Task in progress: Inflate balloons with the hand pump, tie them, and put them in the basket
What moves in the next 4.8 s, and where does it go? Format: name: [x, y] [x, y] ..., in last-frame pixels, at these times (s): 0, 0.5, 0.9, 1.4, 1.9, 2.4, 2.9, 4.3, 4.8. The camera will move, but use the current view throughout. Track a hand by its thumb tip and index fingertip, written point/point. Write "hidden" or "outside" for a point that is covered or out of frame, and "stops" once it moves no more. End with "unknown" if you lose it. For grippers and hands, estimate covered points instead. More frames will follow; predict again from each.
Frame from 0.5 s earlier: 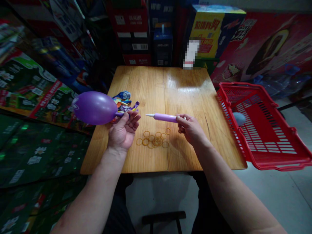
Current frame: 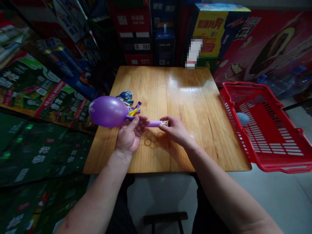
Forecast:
purple balloon: [109, 112] [111, 112] [122, 124] [114, 198] outside outside outside [132, 227] [132, 219]
lilac hand pump: [154, 124] [153, 111] [158, 109] stops
left hand: [139, 116]/[141, 117] [141, 120]/[144, 121] [150, 131]/[151, 130] [155, 193]/[152, 199] outside outside outside [140, 201]/[144, 196] [133, 185]/[137, 182]
right hand: [159, 125]/[160, 121] [159, 121]/[160, 118] [148, 140]/[147, 131] [155, 207]/[148, 195] outside outside outside [148, 186]/[150, 191] [174, 137]/[171, 137]

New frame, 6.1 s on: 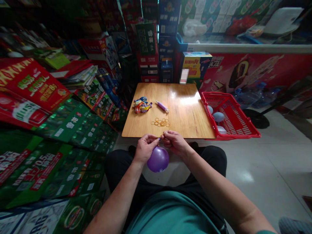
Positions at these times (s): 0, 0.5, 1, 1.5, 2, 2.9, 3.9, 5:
right hand: [163, 134]/[164, 138] [158, 139]/[161, 141] [158, 139]/[162, 141] [159, 142]/[164, 143] [155, 140]/[157, 143] [158, 139]/[160, 139] [157, 141]/[159, 142] [159, 140]/[159, 142]

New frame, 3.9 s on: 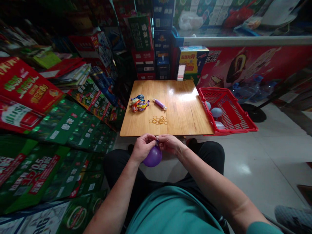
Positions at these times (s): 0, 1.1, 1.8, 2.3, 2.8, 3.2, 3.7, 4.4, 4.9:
purple balloon: [153, 156] [157, 155] [166, 138] [180, 128] [206, 121] [217, 118] [214, 119] stops
left hand: [158, 141]/[156, 139] [158, 137]/[155, 135] [167, 137]/[164, 131] [190, 122]/[185, 121] [219, 114]/[213, 113] [230, 111]/[223, 108] [223, 113]/[217, 110] [158, 136]/[155, 132] [132, 148]/[127, 145]
right hand: [155, 139]/[157, 140] [157, 139]/[157, 140] [179, 128]/[179, 129] [200, 121]/[196, 122] unknown

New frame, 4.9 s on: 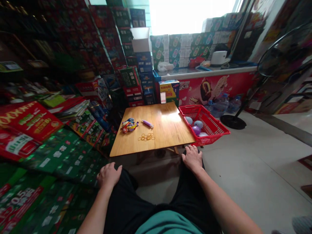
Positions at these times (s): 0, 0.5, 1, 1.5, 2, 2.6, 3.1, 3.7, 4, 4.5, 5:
yellow balloon: [134, 127] [134, 127] [134, 127] [133, 126] [141, 126] [145, 126] [144, 125] [144, 128] [141, 127] stops
left hand: [120, 165]/[115, 164] [117, 167]/[113, 165] [129, 139]/[130, 140] [131, 126]/[131, 126] [139, 122]/[139, 124] [143, 124]/[142, 124] [140, 125]/[140, 125] [143, 125]/[144, 126] [140, 124]/[139, 125] stops
right hand: [184, 154]/[186, 147] [181, 153]/[183, 147] [165, 136]/[164, 137] [149, 124]/[149, 126] [145, 125]/[146, 123] [148, 123]/[149, 125] [147, 123]/[147, 125] [144, 124]/[144, 125] [146, 124]/[147, 125] stops

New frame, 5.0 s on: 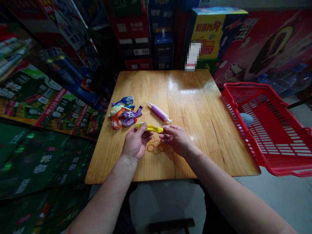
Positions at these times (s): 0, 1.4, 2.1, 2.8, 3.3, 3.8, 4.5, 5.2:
lilac hand pump: [159, 112] [159, 112] [158, 112] [164, 124] [161, 127] [160, 127] [157, 128] [156, 127]
yellow balloon: [150, 128] [156, 126] [147, 125] [134, 119] stops
left hand: [149, 123]/[145, 125] [149, 124]/[145, 125] [150, 122]/[150, 123] [135, 118]/[134, 113] [136, 117]/[136, 112] [137, 118]/[135, 113] [138, 118]/[137, 113] [140, 119]/[139, 113]
right hand: [163, 127]/[164, 128] [164, 126]/[167, 129] [163, 122]/[163, 118] [175, 128]/[172, 127] [171, 131]/[168, 129] [169, 133]/[166, 128] [164, 134]/[164, 128] [165, 128]/[163, 131]

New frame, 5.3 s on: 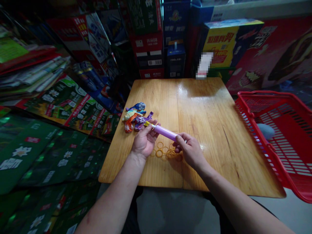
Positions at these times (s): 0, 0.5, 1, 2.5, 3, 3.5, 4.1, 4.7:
left hand: [152, 125]/[151, 120] [152, 125]/[151, 120] [151, 125]/[151, 123] [152, 127]/[150, 125] [152, 131]/[151, 127] [152, 133]/[151, 127] [153, 135]/[152, 129] [154, 137]/[152, 130]
right hand: [175, 135]/[173, 138] [174, 136]/[173, 135] [175, 136]/[173, 138] [178, 135]/[177, 143] [177, 135]/[177, 144] [175, 140]/[174, 137] [173, 142]/[173, 140] [174, 143]/[174, 138]

